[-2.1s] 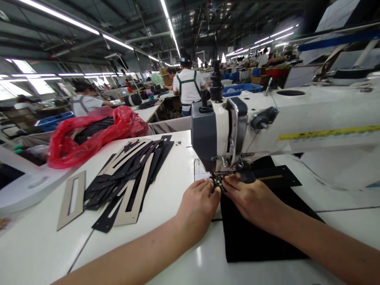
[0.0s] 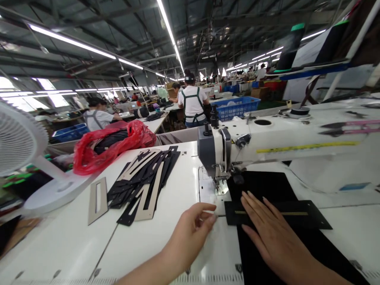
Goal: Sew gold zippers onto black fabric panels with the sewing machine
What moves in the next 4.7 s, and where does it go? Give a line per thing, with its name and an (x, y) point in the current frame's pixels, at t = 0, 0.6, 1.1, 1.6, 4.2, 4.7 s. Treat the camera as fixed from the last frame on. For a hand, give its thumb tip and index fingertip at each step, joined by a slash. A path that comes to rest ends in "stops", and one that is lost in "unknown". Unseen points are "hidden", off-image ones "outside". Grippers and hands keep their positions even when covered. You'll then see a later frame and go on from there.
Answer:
black fabric panel with gold zipper and trim: (282, 226) outside outside outside hidden hidden
left hand: (216, 215)/(218, 208) outside/(225, 259) outside outside (158, 213)/(157, 198) unknown

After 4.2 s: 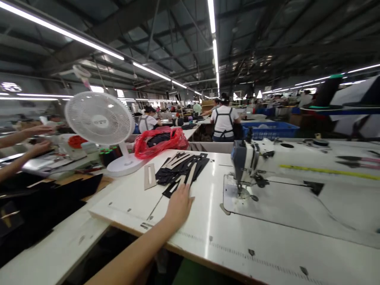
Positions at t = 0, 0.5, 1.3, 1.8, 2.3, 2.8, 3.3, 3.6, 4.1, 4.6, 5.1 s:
black fabric panel with gold zipper: hidden hidden outside outside (282, 264) (282, 268) (302, 246) (271, 242) (278, 257) (279, 256) (278, 252)
black slotted trim strip with beige back: (187, 179) (192, 183) (202, 192) stops

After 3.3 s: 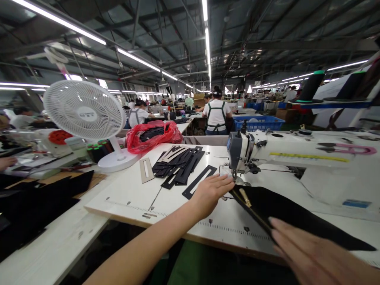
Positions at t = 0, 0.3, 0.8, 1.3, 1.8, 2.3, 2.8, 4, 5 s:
black fabric panel with gold zipper: (288, 218) (263, 218) (267, 230) (269, 229) (267, 226) (266, 230) (265, 228) (261, 226) (267, 224)
left hand: (223, 191)/(238, 185) (238, 233)/(234, 196) (243, 243)/(238, 190) (239, 227)/(235, 191) (238, 193)/(232, 190) (231, 198)/(230, 196) (237, 228)/(235, 223) (247, 240)/(237, 201) (247, 242)/(242, 194)

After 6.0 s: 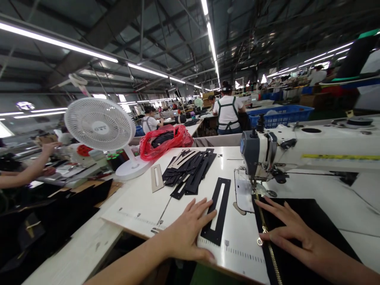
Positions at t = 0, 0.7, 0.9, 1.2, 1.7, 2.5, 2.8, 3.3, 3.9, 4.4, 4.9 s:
black fabric panel with gold zipper: (303, 240) (312, 255) (310, 253) (308, 252) (312, 254) (311, 243) (309, 245) (310, 248) (307, 246) (304, 247) (305, 244)
black slotted trim strip with beige back: (217, 208) (223, 225) (223, 225) (226, 224) (240, 226) (262, 230) (261, 230) (262, 237) (265, 238) (258, 231) (265, 238)
left hand: (214, 272)/(219, 212) outside/(225, 221) (216, 281)/(225, 220) (215, 240)/(226, 217) (227, 202)/(237, 194) (255, 223)/(265, 214) (255, 223)/(262, 216) (258, 221)/(263, 218) (254, 218)/(263, 211) (253, 219)/(262, 209) (251, 216)/(262, 212)
right hand: (270, 238)/(262, 236) (268, 239)/(261, 238) (270, 233)/(265, 234) (272, 224)/(261, 204) (272, 227)/(261, 207) (271, 228)/(257, 204) (269, 230)/(257, 205) (272, 229)/(258, 205) (276, 226)/(260, 206) (273, 234)/(257, 205) (277, 229)/(259, 207)

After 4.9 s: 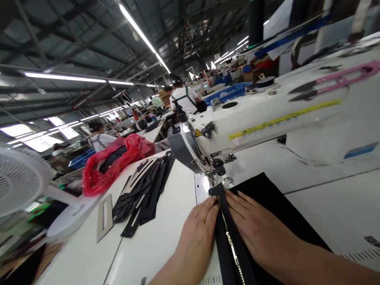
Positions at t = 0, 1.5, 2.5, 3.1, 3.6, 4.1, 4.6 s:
black fabric panel with gold zipper: (261, 226) (250, 200) (252, 205) (249, 201) (250, 195) (244, 181) (243, 176)
black slotted trim strip with beige back: (228, 236) (224, 213) (227, 218) (225, 212) (225, 207) (222, 196) (221, 191)
left hand: (210, 219)/(221, 206) (215, 197)/(220, 187) (215, 195)/(220, 188) (213, 193)/(218, 190) (214, 201)/(220, 199) (213, 190)/(216, 191) (212, 199)/(216, 188)
right hand: (235, 221)/(215, 204) (234, 201)/(213, 187) (232, 199)/(216, 188) (229, 193)/(211, 183) (235, 203)/(216, 189) (229, 190)/(209, 178) (224, 194)/(219, 189)

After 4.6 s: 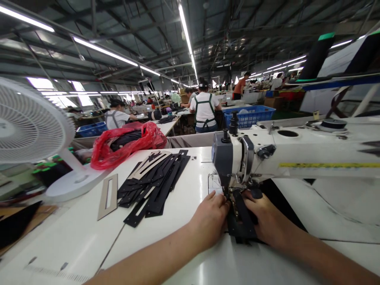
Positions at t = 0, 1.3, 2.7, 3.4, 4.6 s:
black fabric panel with gold zipper: (267, 204) (268, 213) (264, 198) (263, 194) (264, 193)
black slotted trim strip with beige back: (239, 211) (237, 214) (235, 201) (234, 198) (234, 198)
left hand: (227, 217)/(233, 207) (235, 234)/(241, 230) (232, 212)/(233, 213) (226, 205)/(228, 207) (226, 203)/(228, 205)
right hand: (242, 217)/(237, 210) (258, 240)/(239, 224) (249, 211)/(238, 211) (245, 201)/(238, 202) (244, 201)/(237, 202)

